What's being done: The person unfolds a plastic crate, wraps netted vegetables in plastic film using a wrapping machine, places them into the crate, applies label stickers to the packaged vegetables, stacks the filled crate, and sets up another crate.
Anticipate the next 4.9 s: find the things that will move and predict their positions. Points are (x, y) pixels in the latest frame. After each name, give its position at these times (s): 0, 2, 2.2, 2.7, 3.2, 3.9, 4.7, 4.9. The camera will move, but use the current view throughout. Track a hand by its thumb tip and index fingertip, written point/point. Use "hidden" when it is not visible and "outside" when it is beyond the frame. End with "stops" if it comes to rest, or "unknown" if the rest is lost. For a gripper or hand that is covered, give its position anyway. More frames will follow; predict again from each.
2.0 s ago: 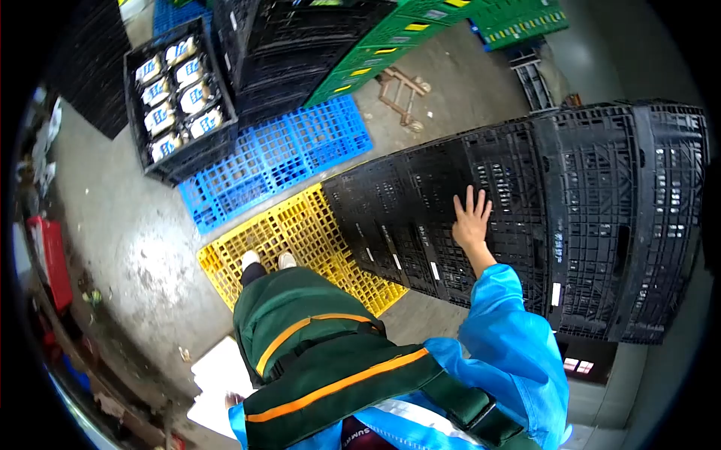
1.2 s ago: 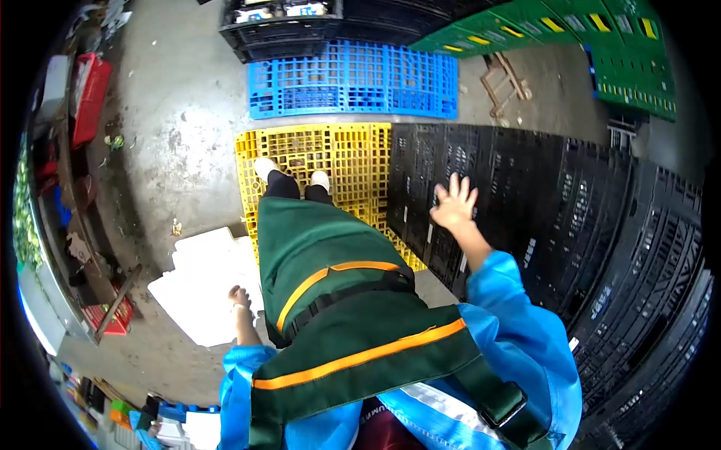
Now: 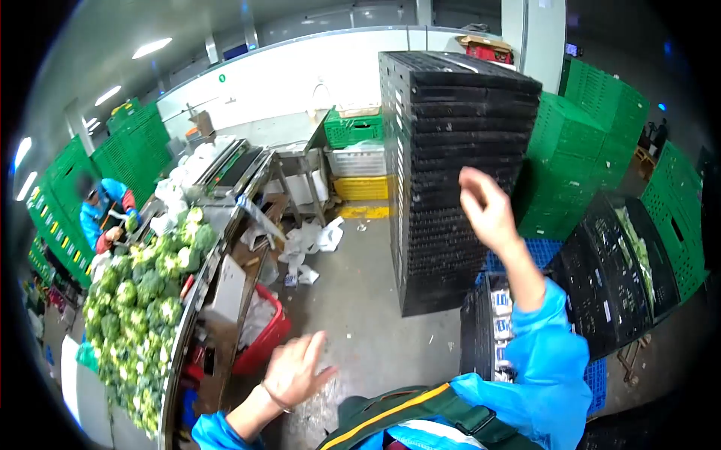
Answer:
black folding plastic crate: (456, 65) (309, 66) (310, 64) (313, 88) (333, 109) (328, 142) (338, 193) (337, 196)
left hand: (332, 382)/(337, 361) (283, 84)/(278, 85) (297, 87)/(305, 74) (317, 93)/(325, 103) (327, 100)/(325, 102) (320, 145)/(319, 147) (303, 187)/(308, 194) (302, 189)/(307, 196)
right hand: (472, 193)/(469, 179) (302, 40)/(308, 44) (308, 42)/(311, 44) (315, 93)/(317, 95) (332, 146)/(340, 140) (340, 161)/(340, 165) (359, 193)/(355, 200) (356, 191)/(351, 199)

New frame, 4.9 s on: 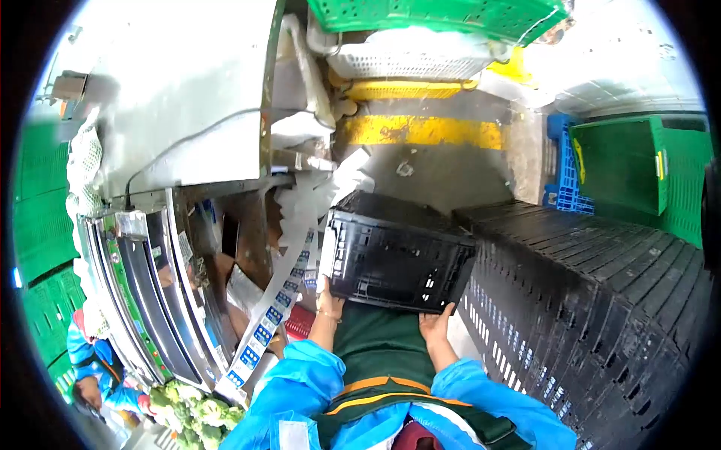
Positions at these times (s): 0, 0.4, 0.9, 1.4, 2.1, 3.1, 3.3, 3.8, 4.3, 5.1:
black folding plastic crate: (397, 256) (408, 215) (382, 193) (170, 23) (128, 96) (97, 119) stops
broccoli in white foam net: hidden hidden hidden hidden (93, 322) (92, 324) (92, 324) (92, 322) (113, 350) (184, 337)
clear plastic wrapping film: hidden hidden hidden hidden hidden (152, 282) (138, 302) (130, 278) (142, 304) (151, 284)
left hand: (322, 275)/(334, 272) (331, 320)/(331, 313) (335, 374)/(290, 345) (110, 406)/(97, 392) (96, 331)/(99, 336) (130, 356)/(137, 364) (129, 386)/(133, 389) (109, 340)/(92, 332) (125, 375)/(122, 355) (194, 360)/(198, 355)
right hand: (449, 302)/(434, 295) (401, 261)/(397, 261) unknown

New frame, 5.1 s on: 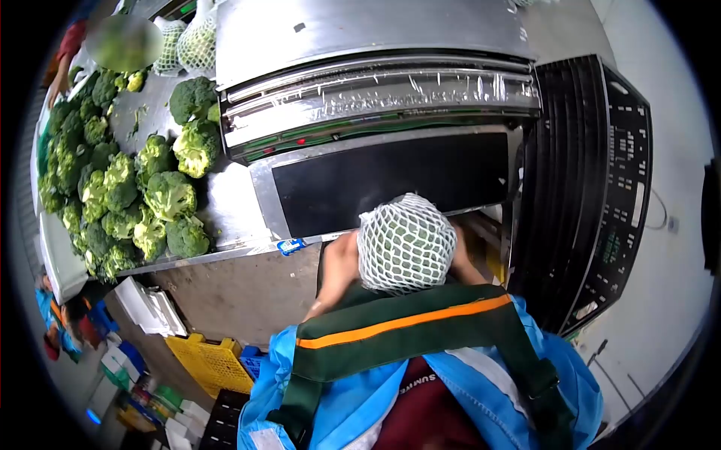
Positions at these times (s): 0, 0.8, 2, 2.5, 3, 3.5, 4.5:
broccoli in white foam net: (406, 244) (606, 134) (609, 119) stops
broccoli in white foam net: hidden outside outside outside (429, 93) (417, 193) (660, 202)
clear plastic wrapping film: (383, 99) (383, 99) (387, 93) (376, 2) (425, 100) (407, 170) (414, 94)
left hand: (355, 242)/(362, 242) outside (303, 102)/(276, 114) outside (369, 157)/(362, 73) (322, 208)/(331, 212) (603, 173)/(618, 119)
right hand: (448, 224)/(440, 227) (622, 153)/(611, 146) (488, 83)/(500, 89) outside (469, 60)/(434, 82) (507, 202)/(494, 214) (648, 214)/(625, 191)

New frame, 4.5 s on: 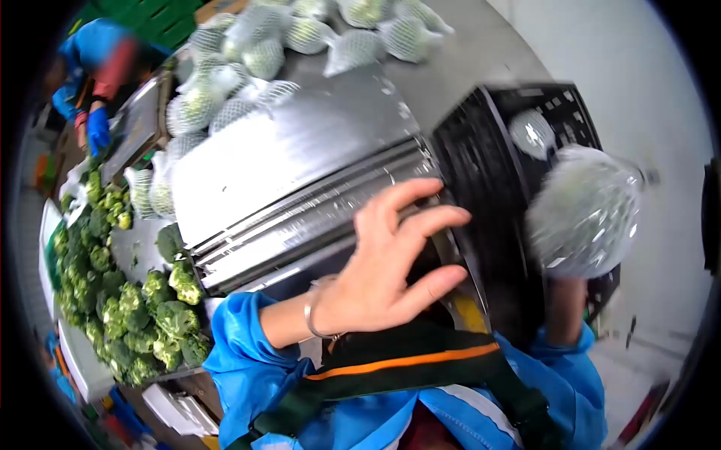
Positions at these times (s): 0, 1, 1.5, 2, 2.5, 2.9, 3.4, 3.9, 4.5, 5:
broccoli in white foam net: (584, 211) (522, 132) stops
broccoli in white foam net: (194, 109) (189, 90) (265, 168) (260, 169) (254, 152) (318, 258) (334, 284) (378, 336) (569, 158) hidden
clear plastic wrapping film: (321, 219) (321, 219) (321, 219) (311, 235) (296, 162) (330, 231) (344, 269) (321, 220) stops
left hand: (435, 263)/(436, 204) (197, 100)/(170, 97) (279, 228)/(248, 192) (235, 298)/(236, 309) (235, 181)/(234, 138) (289, 299)/(281, 241) (264, 307)/(278, 315) (366, 324)/(370, 323) (322, 406)/(370, 356) (287, 124)/(292, 106)
right hand: (576, 228)/(540, 220) (552, 137)/(564, 117) (295, 121)/(297, 102) (406, 217)/(417, 217) (307, 133)/(294, 103) (376, 260)/(353, 226) (432, 257)/(423, 269) (416, 328)/(415, 330) (591, 167)/(572, 147) (481, 125)/(485, 106)

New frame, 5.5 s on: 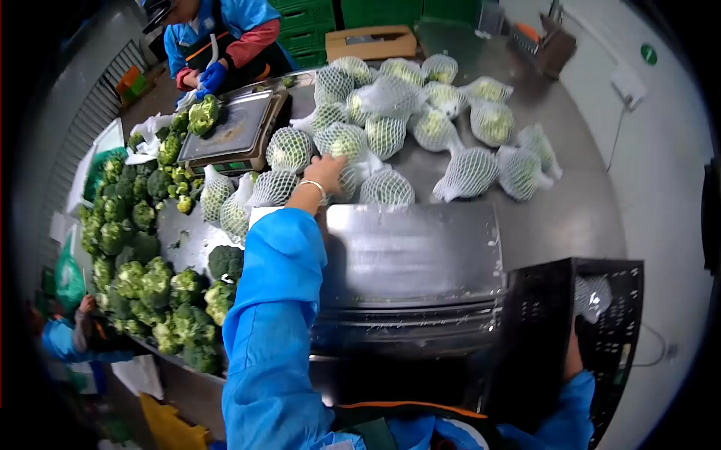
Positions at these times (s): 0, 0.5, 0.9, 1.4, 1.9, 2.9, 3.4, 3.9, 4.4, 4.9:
broccoli in white foam net: (340, 180) (349, 232) (387, 267) (387, 267) (387, 267) (387, 267) (387, 267) (387, 267) (387, 267) (386, 286)
clear plastic wrapping film: (400, 332) (400, 332) (384, 319) (377, 315) (381, 317) (372, 317) (369, 315) (369, 313) (385, 249) (399, 283)
left hand: (339, 197)/(338, 159) (316, 241)/(321, 208) (281, 329)/(265, 322) (265, 332)/(290, 324) (280, 330)/(291, 324) (278, 327)/(281, 324) (281, 329)/(283, 326) (276, 329)/(279, 327) (226, 262)/(238, 251) (337, 326)/(350, 258)
right hand: (565, 301)/(564, 293) (410, 298)/(425, 248) (480, 322)/(483, 308) (470, 332)/(446, 325) (469, 329)/(453, 323) (451, 329)/(451, 327) (442, 336)/(444, 332) (444, 331)/(448, 327) (529, 279)/(521, 274) (416, 317)/(410, 271)

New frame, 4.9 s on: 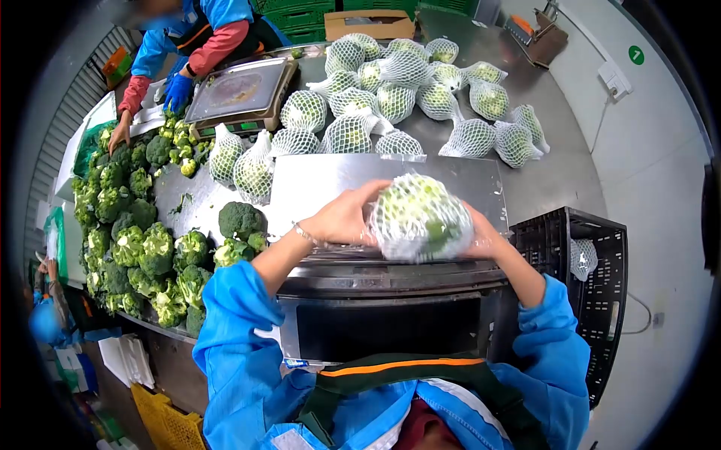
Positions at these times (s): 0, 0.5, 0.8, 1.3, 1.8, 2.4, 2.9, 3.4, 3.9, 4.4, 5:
broccoli in white foam net: (419, 218) (409, 353) (411, 356) (423, 392) (604, 327) hidden hidden hidden hidden hidden hidden
broccoli in white foam net: (255, 172) (255, 172) (255, 172) (255, 172) (256, 173) (259, 175) (222, 147) (394, 208) (394, 208) (392, 196) (405, 353)
clear plastic wrapping film: (415, 231) (396, 318) (398, 342) (393, 268) (393, 268) (393, 268) (393, 268) (393, 268) (396, 289) (397, 214) (404, 320)
left hand: (383, 249)/(395, 186) (346, 375)/(358, 371) (319, 335)/(327, 344) (399, 375)/(407, 371) (301, 161)/(280, 132) (259, 178)/(234, 170) (206, 138)/(212, 133) (345, 238)/(326, 226) (253, 293)/(260, 309) (361, 233)/(366, 161) (349, 376)/(357, 372)
right hand: (449, 243)/(436, 207) (478, 355)/(452, 361) (486, 344)/(479, 354) (462, 386)/(446, 380) (618, 335)/(612, 321) (595, 297)/(588, 295) (554, 274)/(551, 253) (480, 238)/(490, 223) (528, 301)/(528, 300) (418, 217)/(418, 168) (457, 370)/(445, 369)

